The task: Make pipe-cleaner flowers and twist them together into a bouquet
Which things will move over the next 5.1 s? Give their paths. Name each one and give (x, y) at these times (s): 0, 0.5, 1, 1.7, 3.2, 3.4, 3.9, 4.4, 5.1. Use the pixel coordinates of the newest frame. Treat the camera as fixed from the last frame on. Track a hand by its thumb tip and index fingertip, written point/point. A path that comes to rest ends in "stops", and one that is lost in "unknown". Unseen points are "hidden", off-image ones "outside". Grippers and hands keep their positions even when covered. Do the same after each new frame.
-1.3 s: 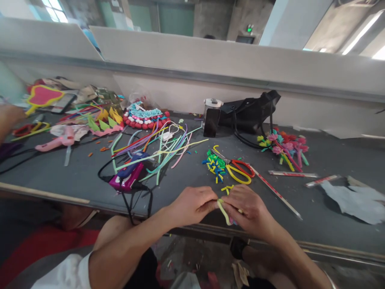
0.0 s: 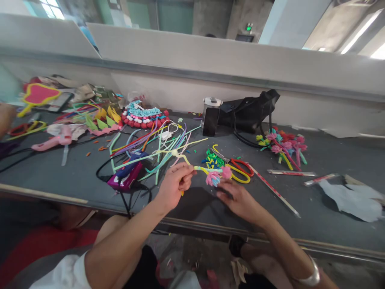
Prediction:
pink and blue pipe-cleaner bouquet with yellow-green stem wrap: (212, 173) (220, 205) (214, 203) (219, 196) outside hidden outside outside outside
left hand: (195, 168)/(189, 175) (219, 197)/(215, 205) (214, 193)/(210, 204) (211, 197)/(217, 195) outside unknown
right hand: (221, 192)/(216, 189) (217, 205)/(216, 210) (216, 201)/(219, 213) (219, 197)/(224, 213) unknown

